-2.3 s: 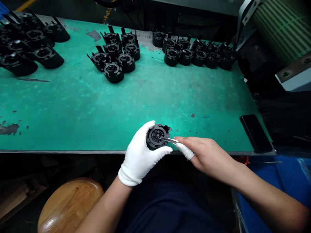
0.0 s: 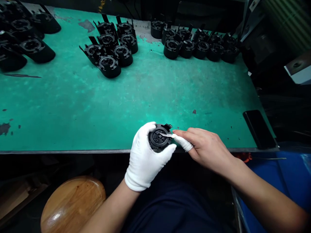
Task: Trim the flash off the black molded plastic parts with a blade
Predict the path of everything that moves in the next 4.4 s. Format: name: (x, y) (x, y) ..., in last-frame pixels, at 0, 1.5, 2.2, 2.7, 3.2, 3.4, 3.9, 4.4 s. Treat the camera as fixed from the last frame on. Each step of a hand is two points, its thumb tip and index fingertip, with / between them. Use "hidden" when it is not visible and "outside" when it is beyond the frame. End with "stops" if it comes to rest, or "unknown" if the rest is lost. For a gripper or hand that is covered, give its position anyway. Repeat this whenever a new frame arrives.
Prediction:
small metal trimming blade: (169, 135) (170, 139) (172, 142) (170, 145) (168, 142) (169, 145) (176, 131) (168, 130)
round black molded plastic part: (159, 137) (154, 136) (158, 137) (158, 137) (158, 138) (159, 137) (149, 126) (153, 129)
left hand: (171, 145)/(155, 127) (161, 149)/(157, 120) (170, 149)/(155, 123) (171, 149)/(156, 124) (172, 149)/(158, 125) (173, 149)/(159, 123) (158, 136)/(141, 106) (161, 137)/(151, 111)
right hand: (186, 141)/(174, 133) (184, 141)/(174, 135) (190, 148)/(176, 142) (190, 154)/(172, 144) (189, 152)/(172, 144) (190, 151)/(172, 148) (187, 136)/(177, 130) (178, 131)/(170, 128)

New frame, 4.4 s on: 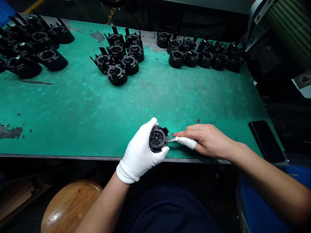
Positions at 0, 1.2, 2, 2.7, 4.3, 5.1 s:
small metal trimming blade: (172, 140) (169, 136) (169, 132) (174, 137) (168, 148) (148, 195)
round black molded plastic part: (157, 138) (160, 138) (161, 138) (160, 143) (157, 144) (151, 142)
left hand: (165, 146)/(156, 120) (168, 144)/(155, 121) (169, 141)/(156, 122) (165, 147)/(155, 124) (166, 156)/(163, 124) (162, 149)/(143, 126)
right hand: (182, 142)/(174, 137) (179, 141)/(172, 134) (181, 139)/(173, 131) (184, 145)/(176, 139) (186, 154)/(172, 151) (155, 212)/(150, 194)

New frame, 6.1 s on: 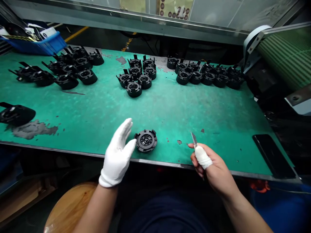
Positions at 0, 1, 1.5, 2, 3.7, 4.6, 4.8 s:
small metal trimming blade: (194, 140) (162, 147) (180, 152) (186, 169) (159, 163) (167, 162) (166, 163)
round black molded plastic part: (146, 140) (148, 140) (147, 146) (164, 167) (151, 169) (164, 178) (167, 191)
left hand: (137, 141)/(129, 121) (155, 147)/(143, 125) (155, 155)/(143, 126) (174, 187)/(158, 139) (146, 175)/(149, 159) (145, 197)/(143, 162) (170, 214)/(157, 163)
right hand: (196, 149)/(188, 148) (174, 151)/(166, 144) (169, 161)/(166, 145) (173, 183)/(172, 153) (162, 167)/(168, 183) (167, 173)/(160, 170) (163, 187)/(156, 188)

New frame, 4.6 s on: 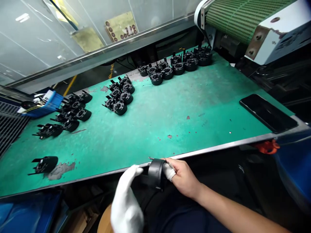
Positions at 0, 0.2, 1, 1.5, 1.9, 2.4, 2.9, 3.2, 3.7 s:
round black molded plastic part: (156, 174) (155, 184) (151, 167) (148, 166) (149, 165) (148, 168) stops
left hand: (137, 194)/(134, 167) (157, 201)/(142, 164) (158, 170)/(147, 159) (158, 171)/(151, 161) (158, 171)/(152, 160) (156, 172)/(151, 166) (158, 174)/(155, 170) (158, 175)/(156, 171) (158, 174)/(156, 172)
right hand: (161, 169)/(156, 168) (154, 182)/(151, 184) (165, 167)/(167, 180) (163, 163)/(161, 174) (165, 165)/(165, 177) (164, 167)/(160, 174) (162, 164)/(160, 174) (162, 164)/(162, 176) (161, 164)/(168, 175)

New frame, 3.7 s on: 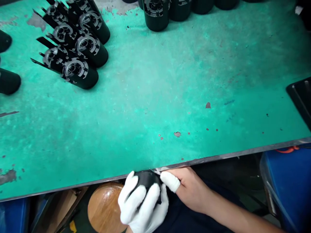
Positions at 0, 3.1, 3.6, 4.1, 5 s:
small metal trimming blade: (157, 172) hidden hidden (216, 117) (214, 137)
round black molded plastic part: (146, 186) hidden (60, 79) stops
round black molded plastic part: hidden hidden (190, 90) (169, 129) (192, 134)
round black molded plastic part: hidden hidden (67, 128) outside outside

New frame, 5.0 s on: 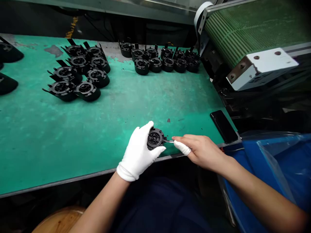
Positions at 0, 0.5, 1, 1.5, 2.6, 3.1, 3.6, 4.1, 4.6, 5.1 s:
small metal trimming blade: (170, 142) (186, 120) (154, 147) (169, 122) (140, 154) (136, 156) (141, 154) (145, 153) stops
round black molded plastic part: (155, 138) (155, 140) (135, 144) (138, 141) (116, 155) (119, 153) (129, 156) (133, 155) (134, 154) (131, 153)
left hand: (164, 148)/(153, 124) (161, 150)/(153, 123) (142, 159)/(126, 122) (146, 148)/(137, 125) (129, 164)/(105, 135) (132, 158)/(116, 137) (140, 165)/(126, 138) (148, 163)/(131, 139) (147, 161)/(130, 138) (143, 171)/(134, 135)
right hand: (183, 147)/(172, 139) (197, 128)/(188, 119) (172, 152)/(159, 142) (182, 131)/(175, 125) (158, 157)/(146, 149) (157, 160)/(143, 151) unknown

